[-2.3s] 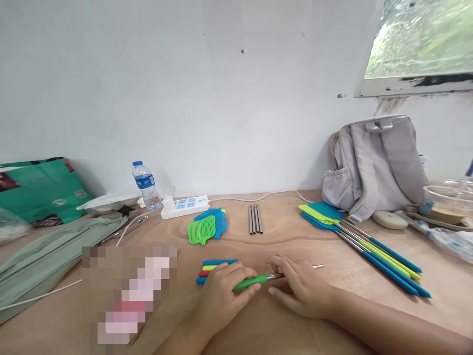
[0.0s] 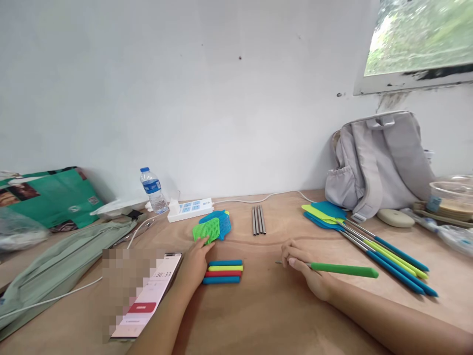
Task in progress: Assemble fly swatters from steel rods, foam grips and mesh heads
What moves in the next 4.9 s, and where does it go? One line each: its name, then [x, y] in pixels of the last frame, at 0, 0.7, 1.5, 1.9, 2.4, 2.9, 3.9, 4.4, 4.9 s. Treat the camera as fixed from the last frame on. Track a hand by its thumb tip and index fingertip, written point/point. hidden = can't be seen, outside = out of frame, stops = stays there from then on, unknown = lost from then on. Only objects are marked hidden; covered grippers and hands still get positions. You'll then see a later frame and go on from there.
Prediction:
green foam grip: [343, 270] [337, 237] [332, 232] [314, 230] [303, 235] [299, 239] [313, 235] [312, 232] [311, 229]
steel rod: [296, 263] [294, 247] [297, 242] [289, 250] [286, 270] [289, 282] [303, 254] [300, 252] [297, 251]
green mesh swatter head: [207, 231] [199, 233] [212, 259] [269, 332] [270, 335] [280, 343] [281, 298] [282, 306] [272, 295]
left hand: [196, 259]/[215, 244] [201, 240]/[204, 230] [198, 233]/[191, 232] [282, 296]/[272, 289] [285, 302]/[271, 294] [294, 319]/[269, 292] [276, 288]/[278, 279] [278, 291]/[275, 271] [271, 278]/[271, 264]
right hand: [290, 259]/[291, 268] [295, 243]/[291, 247] [296, 237]/[297, 241] [286, 244]/[291, 246] [281, 266]/[288, 261] [276, 277]/[289, 269] [313, 218]/[311, 229] unknown

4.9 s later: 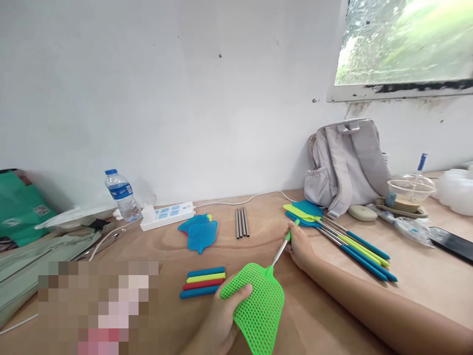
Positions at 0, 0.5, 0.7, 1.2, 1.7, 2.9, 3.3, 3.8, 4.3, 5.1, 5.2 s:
green foam grip: [292, 230] [331, 263] [334, 233] [376, 246] stops
steel rod: [279, 252] [297, 265] [307, 225] [324, 225] [339, 224] stops
green mesh swatter head: [255, 303] [242, 273] [262, 217] [309, 208] stops
blue foam grip: [200, 292] [200, 292] [200, 292] [200, 292] [200, 292] [214, 299] [244, 302] [243, 311] [252, 322] [251, 352] outside
steel rod: [246, 222] [246, 222] [246, 222] [246, 222] [244, 224] [261, 297] [281, 288] [276, 290] [277, 301] [278, 299] [282, 300]
left hand: [254, 285]/[254, 269] [211, 275]/[231, 281] [223, 274]/[223, 269] [206, 275]/[212, 280] [207, 297]/[214, 295] [215, 296]/[223, 293] [245, 295]/[251, 301] [251, 299]/[258, 293] [255, 302]/[264, 298] [252, 301]/[260, 295] [255, 307]/[266, 304]
right hand: [287, 221]/[287, 235] [325, 268]/[321, 265] [337, 235]/[331, 236] [320, 238]/[320, 238] [251, 236]/[245, 235] [271, 323]/[259, 319] [269, 296]/[265, 296] [271, 293]/[267, 292] [273, 305]/[267, 298] [283, 295]/[273, 281] [285, 296]/[275, 281]

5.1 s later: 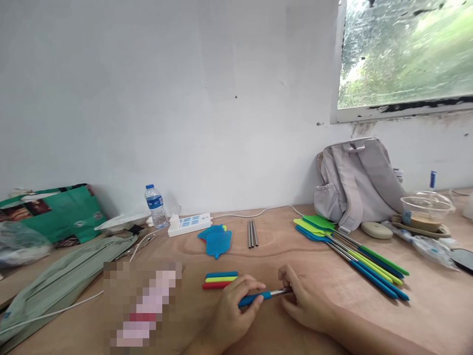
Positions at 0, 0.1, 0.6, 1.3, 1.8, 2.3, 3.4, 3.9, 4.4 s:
blue foam grip: [253, 298] [259, 302] [262, 311] [263, 293] [268, 317] [276, 324] [310, 283] [308, 281] [307, 278]
steel rod: [281, 292] [284, 293] [283, 296] [284, 282] [290, 280] [296, 278] [286, 277] [288, 250] [277, 260]
blue mesh swatter head: [218, 243] [218, 243] [218, 243] [218, 243] [217, 243] [219, 249] [209, 229] [236, 199] [238, 220]
left hand: [260, 295]/[267, 291] [263, 300]/[272, 297] [268, 308]/[281, 301] [210, 256]/[216, 252] [212, 258]/[219, 259] [209, 264]/[210, 260] [198, 243]/[191, 247] [239, 213]/[239, 212] [252, 239]/[247, 233]
right hand: [290, 300]/[281, 285] [292, 300]/[282, 285] [290, 302]/[283, 289] [288, 286]/[286, 286] [278, 288]/[284, 292] [280, 292]/[285, 299] [312, 289]/[305, 286] [298, 268]/[301, 273] [294, 275]/[288, 270]

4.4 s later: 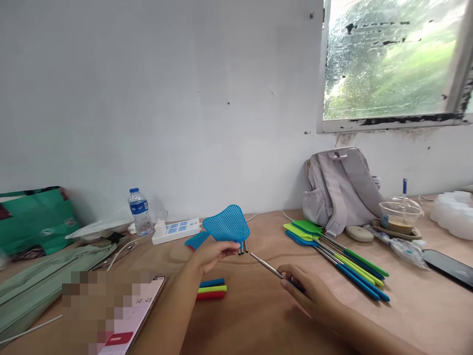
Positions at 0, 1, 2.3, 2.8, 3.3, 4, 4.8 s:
blue foam grip: [296, 284] [301, 279] [308, 270] [325, 245] [365, 265] stops
steel rod: [267, 266] [271, 260] [281, 262] [297, 234] [310, 238] [331, 244] [331, 244]
blue mesh swatter head: [228, 225] hidden [244, 259] [264, 220] [306, 224] stops
steel rod: [246, 247] [246, 247] [246, 247] [246, 247] [246, 247] [242, 239] [258, 266]
right hand: [284, 282]/[278, 276] [285, 273]/[279, 271] [294, 267]/[287, 265] [315, 245]/[308, 241] unknown

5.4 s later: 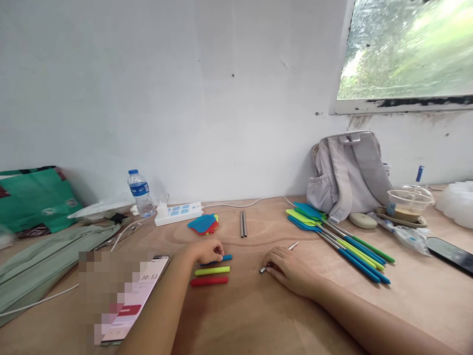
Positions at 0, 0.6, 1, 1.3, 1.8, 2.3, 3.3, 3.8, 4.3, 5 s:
blue foam grip: [221, 258] [252, 248] [256, 252] [257, 251] [274, 257] [267, 252] [270, 225] [277, 215] [262, 203] [303, 174]
steel rod: [279, 257] [288, 252] [281, 252] [281, 252] [297, 254] [281, 242] [293, 208] [287, 209] [259, 206] [265, 134]
blue mesh swatter head: [202, 223] [202, 223] [202, 223] [202, 223] [202, 223] [202, 223] [204, 219] [207, 227] [213, 235] [234, 229]
left hand: [223, 260]/[222, 258] [249, 248]/[252, 251] [255, 254]/[259, 255] [258, 253]/[260, 253] [275, 264]/[275, 258] [272, 264]/[272, 259] [200, 233]/[205, 221] [201, 238]/[205, 234] [212, 246]/[211, 232] [234, 229]/[240, 221]
right hand: [270, 269]/[265, 270] [274, 253]/[266, 250] [275, 254]/[271, 254] [275, 254]/[270, 253] [282, 267]/[273, 254] [285, 266]/[281, 258] [277, 247]/[275, 257] [280, 236]/[276, 245] [259, 220]/[259, 231] [282, 195]/[285, 198]

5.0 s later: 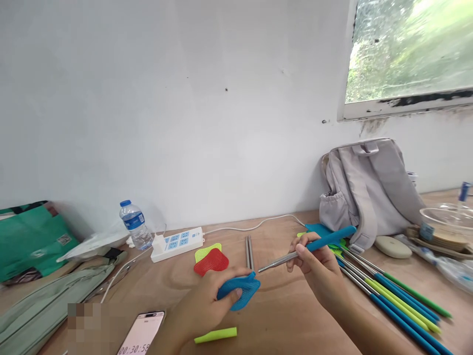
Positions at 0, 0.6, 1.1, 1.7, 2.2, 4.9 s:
blue foam grip: [331, 238] [312, 238] [307, 231] [303, 234] [300, 237] [410, 332]
steel rod: [282, 260] [274, 278] [282, 278] [282, 277] [282, 274] [343, 282]
blue mesh swatter head: [239, 290] [237, 308] [247, 331] [257, 336] [254, 340] [298, 253]
steel rod: [251, 252] [251, 252] [251, 252] [251, 252] [251, 252] [303, 326]
left hand: [239, 291]/[247, 273] [238, 309]/[254, 295] [252, 325]/[264, 308] [257, 326]/[262, 304] [262, 329]/[262, 304] outside/[269, 349]
right hand: [299, 247]/[302, 249] [284, 256]/[289, 259] [287, 249]/[290, 253] [284, 248]/[291, 256] [286, 247]/[289, 247] [287, 342]/[275, 342]

